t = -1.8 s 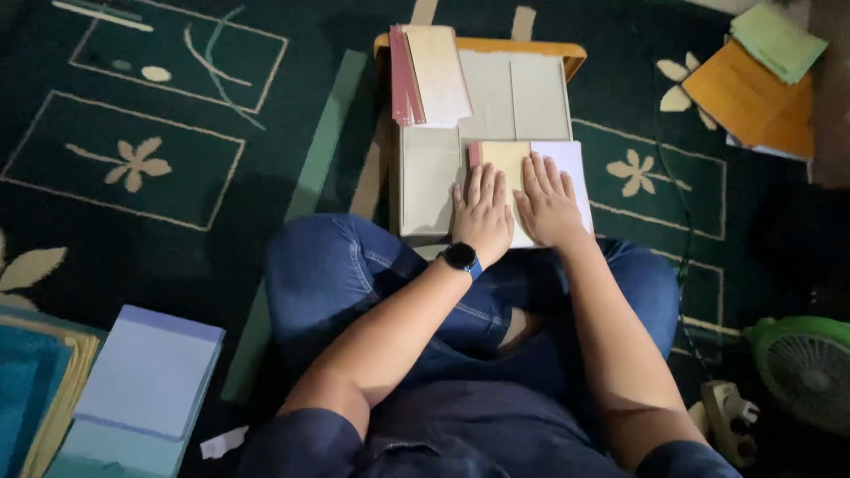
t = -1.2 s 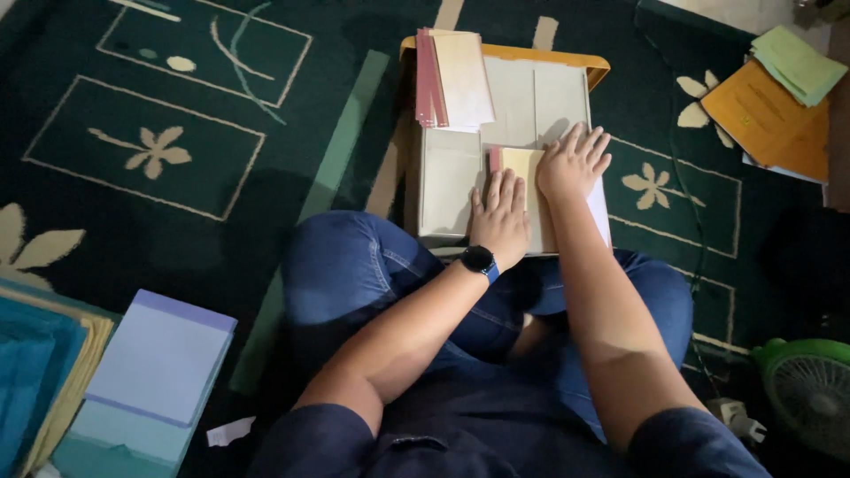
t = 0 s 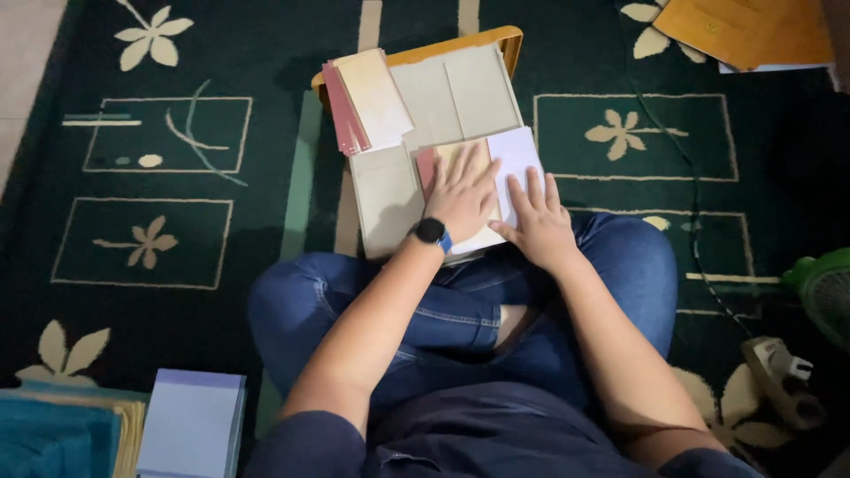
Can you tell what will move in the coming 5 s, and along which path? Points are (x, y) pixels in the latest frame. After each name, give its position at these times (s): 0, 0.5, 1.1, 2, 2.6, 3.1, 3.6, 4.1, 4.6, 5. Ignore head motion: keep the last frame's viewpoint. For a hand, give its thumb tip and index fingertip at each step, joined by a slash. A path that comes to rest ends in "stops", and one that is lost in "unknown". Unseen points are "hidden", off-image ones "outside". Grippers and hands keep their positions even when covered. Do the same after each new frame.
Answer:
stack of unfolded white cards with pink edges: (505, 179) (505, 179) (505, 179) (505, 179) (505, 179) (477, 193) (487, 192) (485, 190) (477, 172) (476, 190)
cream card with pink edges: (467, 197) (451, 208) (456, 213) (443, 172) (371, 88) (370, 100) stops
left hand: (495, 194)/(498, 159) (484, 242)/(471, 198) (481, 262)/(466, 201) (455, 222)/(459, 194) (412, 198)/(409, 206) (444, 208)/(422, 207) (446, 213)/(425, 187) (435, 197)/(402, 168) (423, 190)/(414, 175) (434, 208)/(414, 169)
right hand: (490, 226)/(510, 180) (485, 215)/(506, 177) (460, 172)/(491, 137) (478, 183)/(476, 181) (393, 101)/(396, 106) (474, 136)/(479, 131) (534, 173)/(540, 179) (531, 182)/(539, 171) (524, 180)/(537, 154) (518, 197)/(529, 162)

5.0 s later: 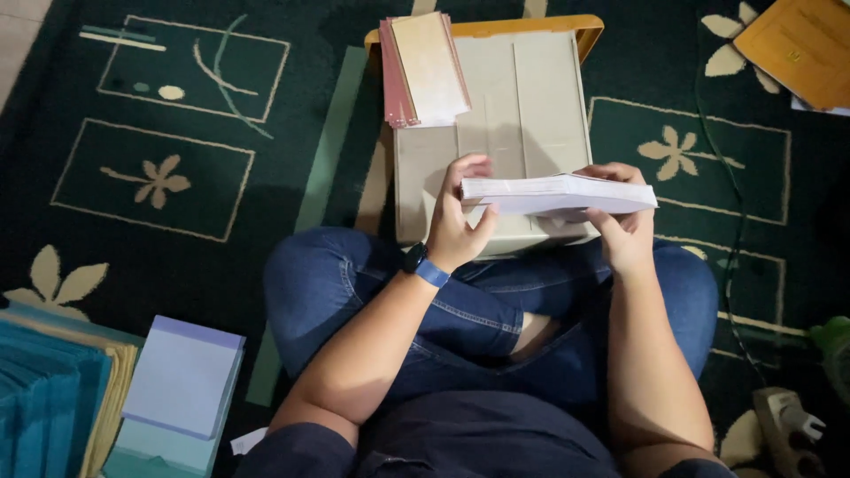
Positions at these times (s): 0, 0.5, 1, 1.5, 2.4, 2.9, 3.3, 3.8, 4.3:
stack of unfolded white cards with pink edges: (558, 195) (558, 185) (554, 180) (528, 193) (539, 189) (554, 200) stops
cream card with pink edges: hidden hidden hidden hidden hidden (541, 195) (543, 192) (515, 197) (511, 203)
left hand: (493, 204)/(481, 157) (491, 201)/(482, 158) (496, 190)/(482, 164) (488, 195)/(478, 159) (553, 223)/(554, 182) (551, 216)/(545, 182) (546, 214)/(543, 184) (505, 183)/(519, 176) (523, 202)/(523, 169)
right hand: (586, 207)/(605, 171) (586, 205)/(606, 165) (585, 199)/(595, 207) (585, 179)/(573, 175) (575, 194)/(580, 193) (590, 195)/(598, 196) (581, 204)/(603, 184) (530, 233)/(524, 215) (542, 237)/(531, 225)

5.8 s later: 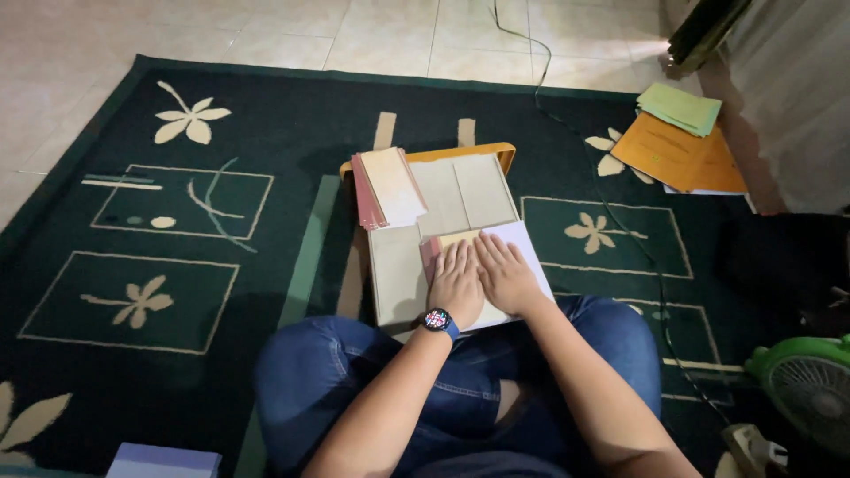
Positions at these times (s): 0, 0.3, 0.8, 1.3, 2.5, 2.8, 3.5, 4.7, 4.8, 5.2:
cream card with pink edges: (467, 276) (469, 277) (466, 277) (467, 274) (465, 276) (466, 275) (471, 275) (436, 226) (407, 197) (381, 187)
left hand: (475, 276)/(471, 248) (478, 279)/(471, 249) (477, 277)/(471, 249) (477, 276)/(470, 247) (472, 277)/(464, 246) (473, 276)/(464, 246) (488, 260)/(494, 235) (435, 278)/(413, 235) (413, 270)/(372, 234) (417, 274)/(379, 239)
right hand: (479, 270)/(475, 241) (483, 281)/(479, 251) (482, 277)/(476, 245) (481, 276)/(478, 246) (484, 252)/(499, 230) (486, 243)/(501, 222) (494, 283)/(517, 253) (465, 252)/(470, 252) (437, 221)/(445, 221) (409, 195)/(432, 179)

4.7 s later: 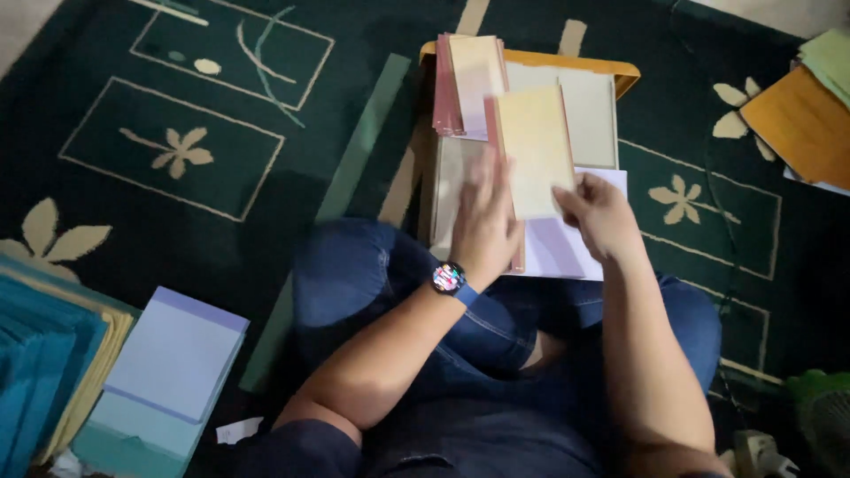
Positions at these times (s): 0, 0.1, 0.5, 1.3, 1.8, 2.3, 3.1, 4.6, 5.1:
cream card with pink edges: (534, 151) (510, 106) (475, 87) stops
cream card with pink edges: (568, 242) (568, 242) (568, 242) (584, 222) (597, 218) (578, 215) (554, 219) stops
left hand: (516, 214)/(510, 158) (492, 198)/(458, 144) (492, 202)/(460, 150) (573, 255)/(585, 221) (575, 252)/(584, 222) (579, 237)/(568, 218) (560, 235)/(567, 206) (560, 231)/(562, 201) (560, 231)/(562, 201)
right hand: (555, 191)/(559, 193) (533, 146)/(542, 148) (502, 103)/(535, 89) (613, 253)/(637, 240) (661, 242)/(636, 229) (623, 244)/(586, 237) (580, 262)/(570, 237) (581, 235)/(599, 207) (573, 170)/(615, 149)

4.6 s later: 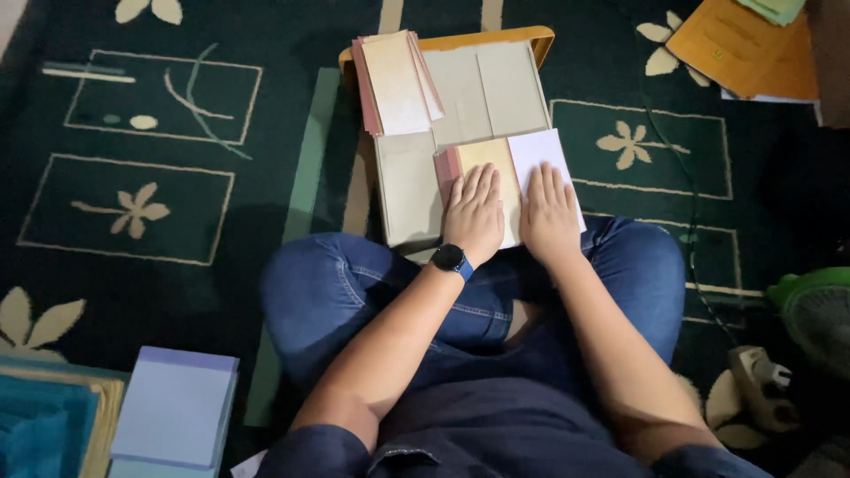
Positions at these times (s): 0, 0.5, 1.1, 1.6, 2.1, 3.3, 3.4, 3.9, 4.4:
cream card with pink edges: (486, 194) (488, 196) (501, 179) (497, 187) (497, 190) (475, 150) (473, 117) (393, 77) (400, 78)
left hand: (500, 202)/(497, 172) (500, 201)/(497, 173) (530, 174)/(518, 140) (510, 189)/(510, 158) (501, 201)/(499, 167) (469, 179)/(476, 156) (423, 149)/(418, 107) (386, 158)/(378, 161) (495, 196)/(498, 172)
right hand: (523, 201)/(535, 171) (503, 140)/(539, 112) (518, 220)/(547, 180) (517, 224)/(528, 184) (502, 173)/(510, 139) (506, 185)/(506, 167) (498, 150)/(499, 146) (411, 93)/(414, 85) (563, 192)/(573, 179)

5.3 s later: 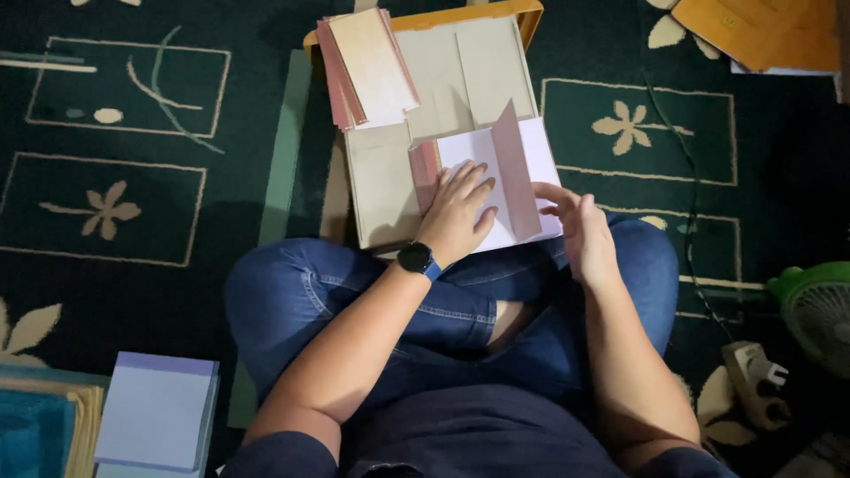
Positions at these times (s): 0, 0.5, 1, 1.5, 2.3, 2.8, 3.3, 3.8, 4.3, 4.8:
cream card with pink edges: (502, 181) (474, 189) stops
left hand: (495, 207)/(495, 181) (475, 183)/(446, 138) (484, 200)/(479, 162) (482, 197)/(473, 159) (477, 197)/(472, 160) (471, 194)/(463, 157) (468, 193)/(458, 158) (463, 192)/(449, 157) (462, 192)/(450, 155) (500, 169)/(500, 131)
right hand: (588, 193)/(533, 183) (507, 214)/(499, 208) (502, 209)/(489, 187) (499, 204)/(493, 171) (494, 179)/(481, 142) (484, 185)/(496, 148) (477, 172)/(491, 136) (481, 200)/(485, 159) (491, 205)/(504, 166) (505, 223)/(514, 183)

